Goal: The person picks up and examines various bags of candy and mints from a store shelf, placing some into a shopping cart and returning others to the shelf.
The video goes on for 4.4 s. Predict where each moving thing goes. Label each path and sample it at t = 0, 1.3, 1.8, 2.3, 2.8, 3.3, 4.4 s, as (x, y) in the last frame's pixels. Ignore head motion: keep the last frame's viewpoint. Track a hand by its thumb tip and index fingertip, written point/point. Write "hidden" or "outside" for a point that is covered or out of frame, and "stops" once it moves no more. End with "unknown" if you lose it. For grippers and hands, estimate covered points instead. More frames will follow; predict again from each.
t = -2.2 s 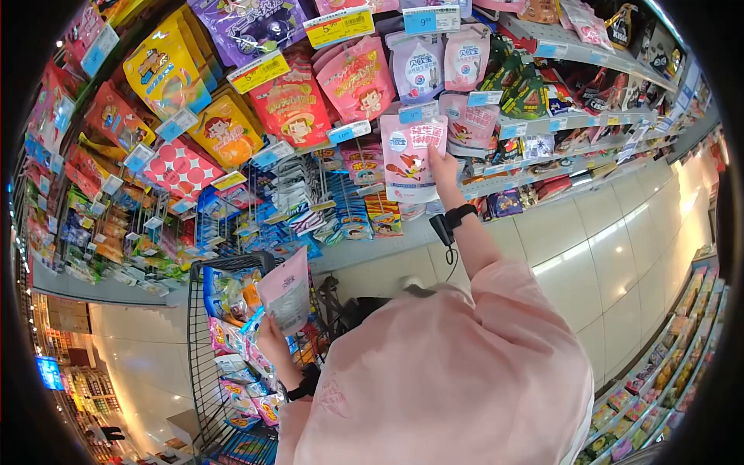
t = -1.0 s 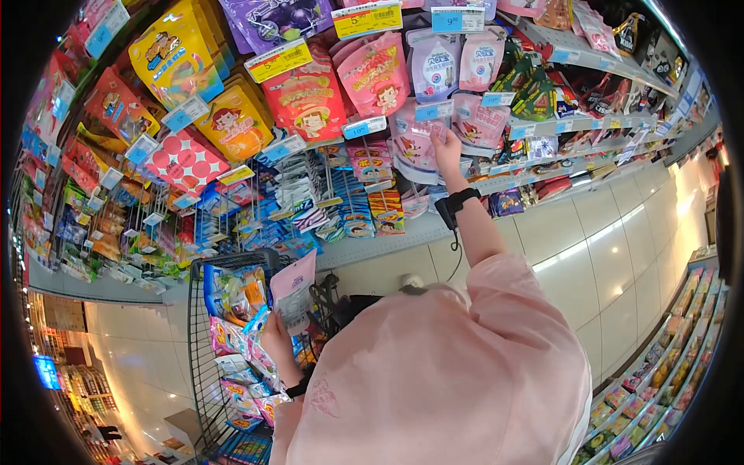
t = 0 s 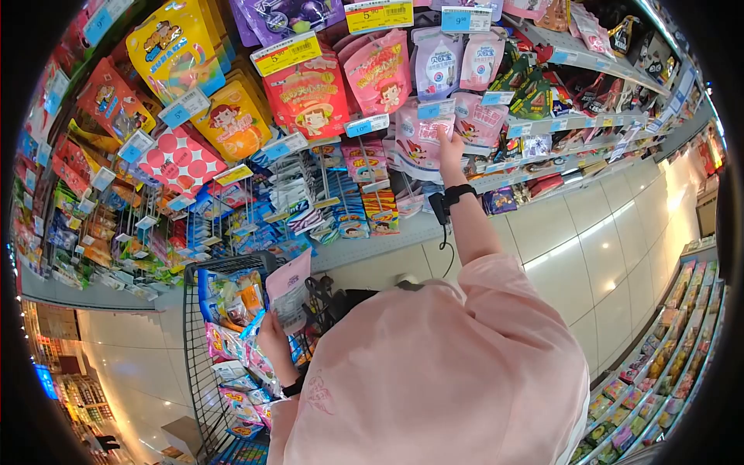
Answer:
pink lollipop pouch: (423, 139) (411, 135) (416, 132) (414, 135) (420, 134) (432, 140) (437, 145)
right hand: (439, 128)/(438, 130) (433, 114)/(432, 116) (438, 113)/(440, 113) (422, 118)/(427, 118) (425, 124)/(433, 123) (439, 125)/(441, 125) (446, 133)/(450, 126)

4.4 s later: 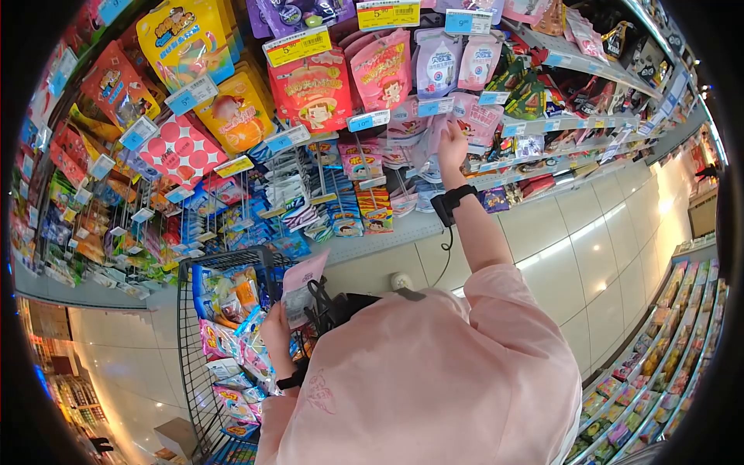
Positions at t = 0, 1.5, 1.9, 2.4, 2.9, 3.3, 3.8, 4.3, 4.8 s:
pink lollipop pouch: (435, 142) (426, 130) (419, 132) (417, 126) (414, 133) (414, 132) (411, 131) (411, 130) (411, 125)
pink lollipop pouch: (302, 289) (294, 291) (294, 289) (297, 287) (300, 282) (303, 278) (306, 276) (313, 275) (312, 272)
right hand: (444, 130)/(448, 124) (421, 115)/(423, 117) (419, 120)/(422, 118) (420, 120)/(423, 118) (428, 118)/(432, 115) (427, 117)/(432, 116) (420, 113)/(431, 114) (424, 115)/(432, 113) (420, 106)/(431, 104)

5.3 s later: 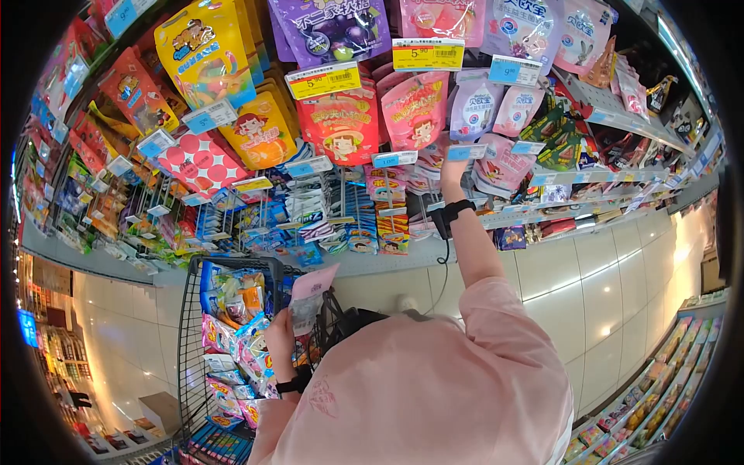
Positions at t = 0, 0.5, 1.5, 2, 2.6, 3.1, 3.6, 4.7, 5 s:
pink lollipop pouch: (310, 299) (305, 263) (317, 259) (330, 262) (411, 223) (447, 185) (449, 177) (440, 167) (435, 168)
left hand: (289, 314)/(288, 313) (284, 284)/(283, 285) (328, 278)/(315, 254) (303, 257)/(305, 249) (301, 271)/(298, 262) (291, 318)/(269, 309) stops
right hand: (445, 146)/(454, 140) (358, 233)/(351, 231) (327, 283)/(321, 258) (357, 252)/(367, 224) (433, 197)/(430, 194) (469, 164)/(467, 162) (468, 161)/(467, 159) (463, 147)/(474, 146) (443, 157)/(458, 152)

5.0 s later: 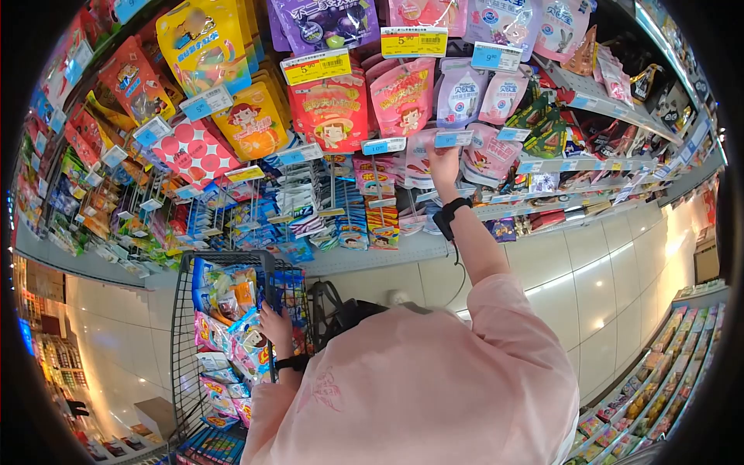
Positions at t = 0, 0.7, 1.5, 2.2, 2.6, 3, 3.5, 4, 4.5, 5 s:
white and pink UHA milk candy bag: hidden hidden hidden (246, 358) (246, 358) (242, 360) (275, 380) (206, 355) (233, 299) (307, 287)
white and pink UHA milk candy bag: hidden hidden hidden (263, 393) (263, 393) (263, 393) (268, 399) (183, 364) (197, 310) (286, 272)
left hand: (283, 311)/(262, 302) (283, 310)/(261, 302) (223, 325)/(223, 323) (247, 389)/(249, 387) (255, 368)/(253, 365) (233, 371)/(238, 370) (259, 389)/(264, 389) (207, 366)/(200, 365) (222, 315)/(216, 310) (291, 296)/(286, 288)
right hand: (430, 145)/(445, 141) (416, 131)/(426, 130) (396, 240)/(400, 241) (409, 266)/(414, 266) (381, 272)/(383, 271) (377, 277)/(379, 277) (374, 285)/(376, 283) (359, 290)/(361, 287) (285, 293)/(282, 273) (310, 290)/(309, 276)

